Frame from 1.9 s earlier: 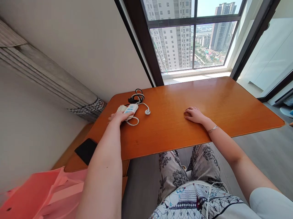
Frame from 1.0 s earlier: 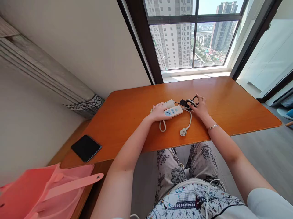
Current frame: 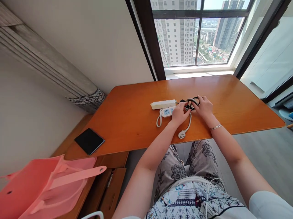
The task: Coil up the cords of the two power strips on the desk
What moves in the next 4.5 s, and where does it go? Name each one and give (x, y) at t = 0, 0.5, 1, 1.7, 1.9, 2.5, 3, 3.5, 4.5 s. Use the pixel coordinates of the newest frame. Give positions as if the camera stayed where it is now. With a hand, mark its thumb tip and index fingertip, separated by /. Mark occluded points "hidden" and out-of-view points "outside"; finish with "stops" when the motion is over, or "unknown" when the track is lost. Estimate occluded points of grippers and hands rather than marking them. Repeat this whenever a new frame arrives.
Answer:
cream power strip with black cord: (163, 104) (164, 104) (164, 104) (164, 105) (164, 104) (164, 104) (158, 103) stops
white power strip with blue sockets and white cord: (168, 111) (168, 112) (168, 112) (168, 112) (168, 112) (168, 112) (162, 112) (161, 114) (158, 115)
left hand: (189, 109)/(189, 103) (187, 109)/(188, 102) (186, 111)/(187, 110) (190, 112)/(190, 106) (192, 112)/(192, 108) (194, 118)/(194, 111) (179, 108)/(185, 106) (180, 110)/(183, 107) (178, 106)/(179, 106)
right hand: (193, 102)/(197, 96) (193, 101)/(191, 101) (194, 99)/(194, 97) (194, 101)/(190, 95) (194, 102)/(191, 95) (197, 100)/(196, 94) (198, 102)/(201, 95) (198, 104)/(195, 99) (190, 111)/(188, 109)

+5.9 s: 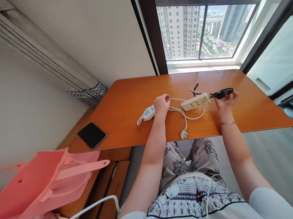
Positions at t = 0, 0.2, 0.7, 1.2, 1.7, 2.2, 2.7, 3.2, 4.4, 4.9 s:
cream power strip with black cord: (195, 102) (204, 102) (199, 106) (195, 106) (198, 108) (171, 92) (150, 94) (170, 94) (159, 92) (162, 93)
left hand: (169, 100)/(170, 98) (168, 100)/(169, 98) (180, 100)/(182, 96) (186, 102)/(185, 97) (194, 114)/(195, 103) (177, 95)/(170, 92) (151, 90)/(149, 92) (174, 95)/(171, 93) (160, 91)/(159, 92) unknown
right hand: (233, 89)/(230, 94) (239, 91)/(235, 94) (231, 88)/(226, 97) (225, 85)/(221, 94) (221, 84)/(217, 92) (230, 85)/(222, 88) (244, 90)/(240, 89) (204, 93)/(205, 93) (260, 60)/(264, 58) unknown

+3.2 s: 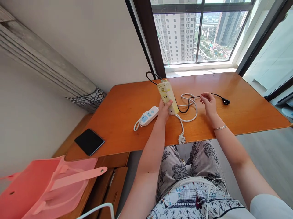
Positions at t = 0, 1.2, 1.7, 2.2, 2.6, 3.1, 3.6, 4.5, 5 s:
cream power strip with black cord: (168, 98) (157, 96) (160, 97) (163, 98) (169, 102) (171, 104) (169, 107) (170, 107) (171, 106)
left hand: (172, 99)/(169, 97) (158, 96)/(157, 96) unknown
right hand: (201, 96)/(202, 96) (253, 64)/(257, 61) unknown

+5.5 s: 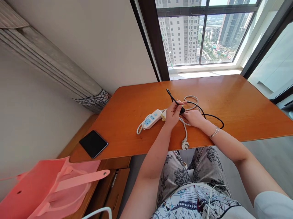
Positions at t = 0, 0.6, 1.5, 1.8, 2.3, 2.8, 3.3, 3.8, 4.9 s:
cream power strip with black cord: (171, 111) (172, 111) (170, 111) (172, 110) (171, 110) (172, 110) (172, 109) (176, 108) (173, 108)
left hand: (181, 105)/(184, 105) (181, 103)/(181, 104) (183, 104)/(184, 105) (181, 104)/(179, 103) (182, 108)/(182, 105) (189, 111)/(186, 115) (184, 103)/(183, 114) (170, 98)/(171, 111) (151, 96)/(159, 106)
right hand: (183, 117)/(182, 116) (181, 116)/(185, 116) (185, 111)/(187, 108) (185, 112)/(187, 111) (186, 110)/(187, 108) (185, 114)/(183, 106) (188, 108)/(186, 104) (192, 101)/(189, 104) (187, 106)/(186, 97)

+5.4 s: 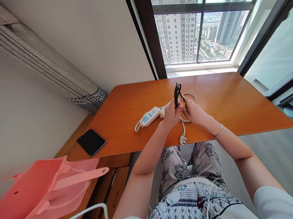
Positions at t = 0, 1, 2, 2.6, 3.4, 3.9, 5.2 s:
cream power strip with black cord: (168, 109) (169, 108) (170, 112) (169, 113) (176, 112) (169, 116) (171, 118)
left hand: (181, 105)/(181, 107) (191, 114)/(194, 106) (185, 102)/(187, 115) (186, 109)/(183, 115) (161, 95)/(166, 103) (182, 102)/(181, 112) (175, 99)/(177, 108)
right hand: (183, 110)/(179, 97) (182, 120)/(183, 118) (179, 106)/(180, 104) (184, 106)/(182, 104) (183, 125)/(179, 123) (183, 112)/(180, 112) (188, 95)/(189, 104)

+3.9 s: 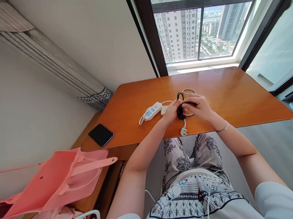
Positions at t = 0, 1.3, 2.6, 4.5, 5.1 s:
cream power strip with black cord: (169, 109) (171, 111) (182, 114) stops
left hand: (181, 95)/(181, 106) (174, 94)/(177, 102) (188, 112)/(186, 106) (180, 106)/(179, 107) (180, 108)/(179, 107)
right hand: (181, 104)/(180, 105) (186, 88)/(187, 97) (180, 99)/(187, 104) (195, 119)/(195, 105) (196, 121)/(193, 109)

